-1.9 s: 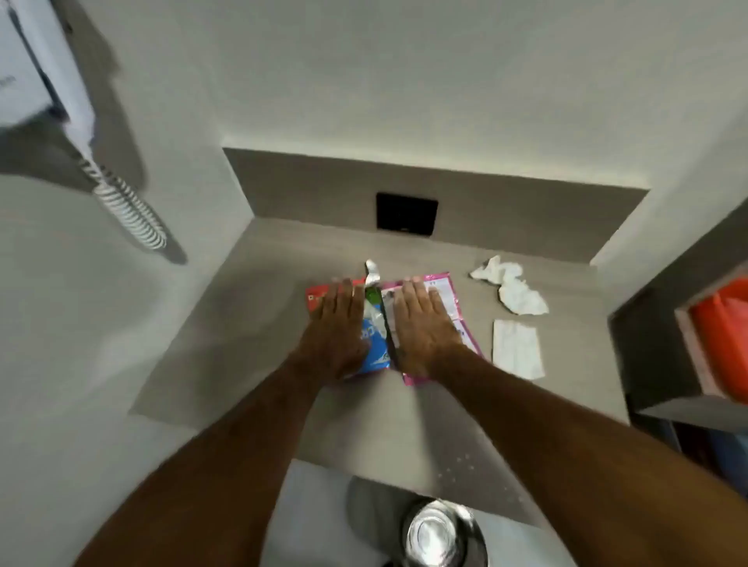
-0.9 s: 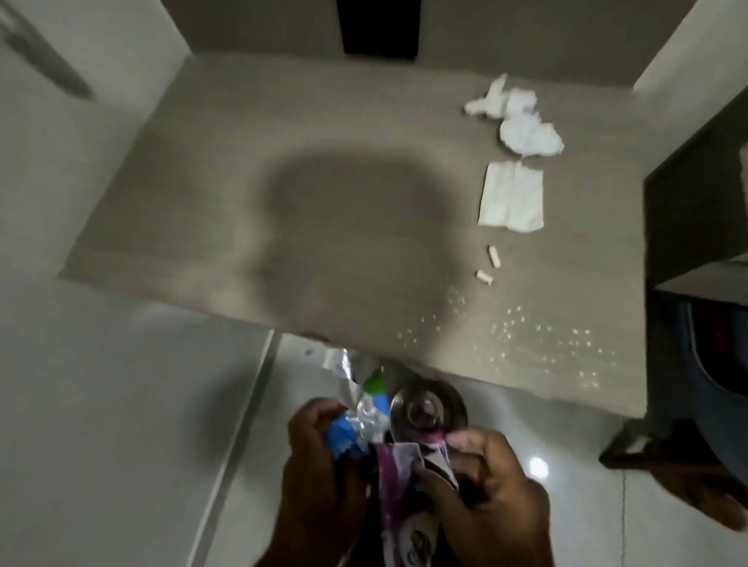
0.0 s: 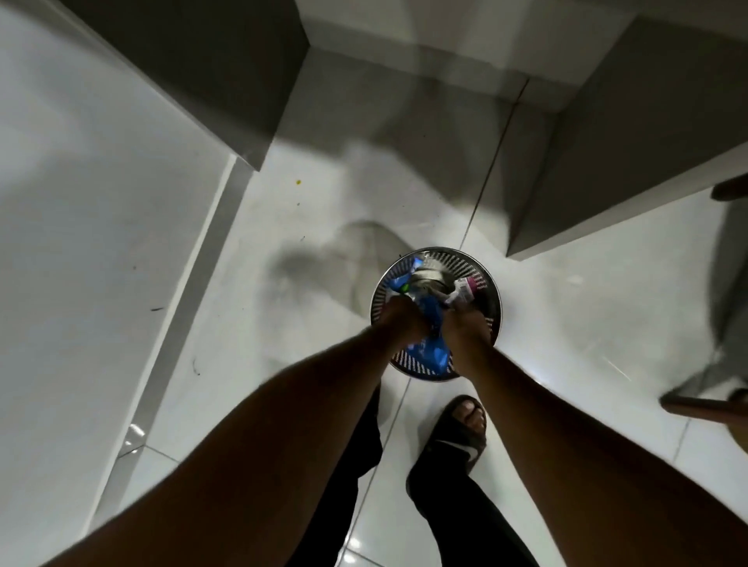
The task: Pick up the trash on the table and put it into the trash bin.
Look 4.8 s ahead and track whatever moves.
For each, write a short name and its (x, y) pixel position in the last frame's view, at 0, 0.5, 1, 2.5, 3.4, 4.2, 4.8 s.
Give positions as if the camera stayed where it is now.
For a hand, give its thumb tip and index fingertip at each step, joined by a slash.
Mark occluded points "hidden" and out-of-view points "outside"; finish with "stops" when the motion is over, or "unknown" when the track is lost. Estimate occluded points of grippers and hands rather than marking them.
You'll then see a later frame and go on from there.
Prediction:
blue and red snack wrapper: (425, 333) (453, 310) stops
crumpled white tissues: hidden hidden hidden (420, 313) (431, 276) stops
left hand: (426, 322)/(417, 313) (429, 324)/(440, 292) unknown
right hand: (448, 308)/(448, 310) (645, 353)/(620, 305) unknown

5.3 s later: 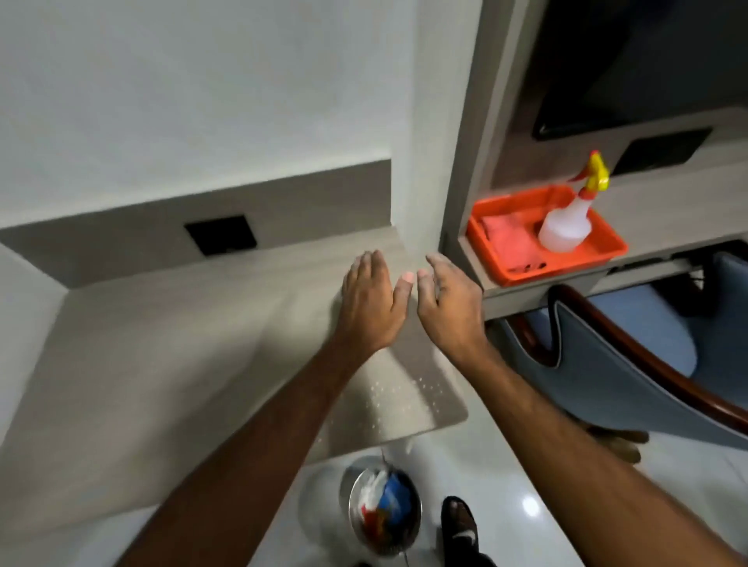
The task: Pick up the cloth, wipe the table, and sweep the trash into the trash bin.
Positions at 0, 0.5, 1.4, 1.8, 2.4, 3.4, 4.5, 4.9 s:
pink-red cleaning cloth: (512, 241) (507, 228) (479, 424) (443, 514) (431, 514) (452, 368) (337, 442) (377, 512)
round metal trash bin: (385, 510) (385, 510) (385, 510) (385, 510) (385, 504) (392, 519) (371, 543) (382, 552)
left hand: (403, 276)/(375, 253) (422, 277)/(394, 265) (420, 504)/(417, 485) (377, 565)/outside (377, 540)/(384, 549) (371, 539)/(384, 550) (352, 564)/outside outside
right hand: (425, 275)/(428, 259) (493, 243)/(501, 242) (486, 418)/(476, 403) (446, 514)/(450, 503) (423, 497)/(422, 486) (463, 377)/(456, 342) (322, 473)/(304, 460) (397, 526)/(383, 506)

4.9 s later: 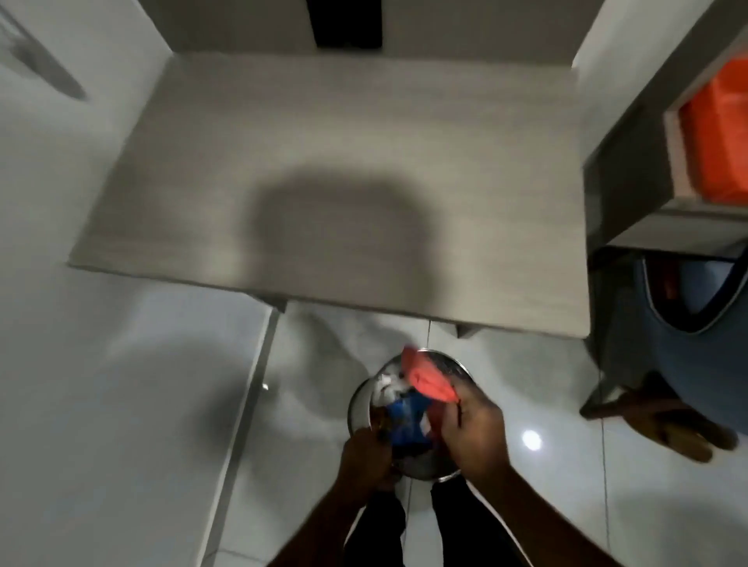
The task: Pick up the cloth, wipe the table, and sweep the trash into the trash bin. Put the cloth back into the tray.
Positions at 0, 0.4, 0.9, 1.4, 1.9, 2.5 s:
pink-red cleaning cloth: (430, 380) (440, 395) (429, 395) (558, 414) outside outside
round metal trash bin: (418, 415) (422, 398) (428, 402) (428, 402) hidden hidden
left hand: (393, 431)/(394, 455) (401, 420)/(405, 430) (416, 378)/(415, 400) (572, 425)/(537, 404) outside outside
right hand: (449, 401)/(438, 378) (457, 407)/(453, 389) (445, 410)/(442, 385) (478, 487)/(635, 397) outside outside

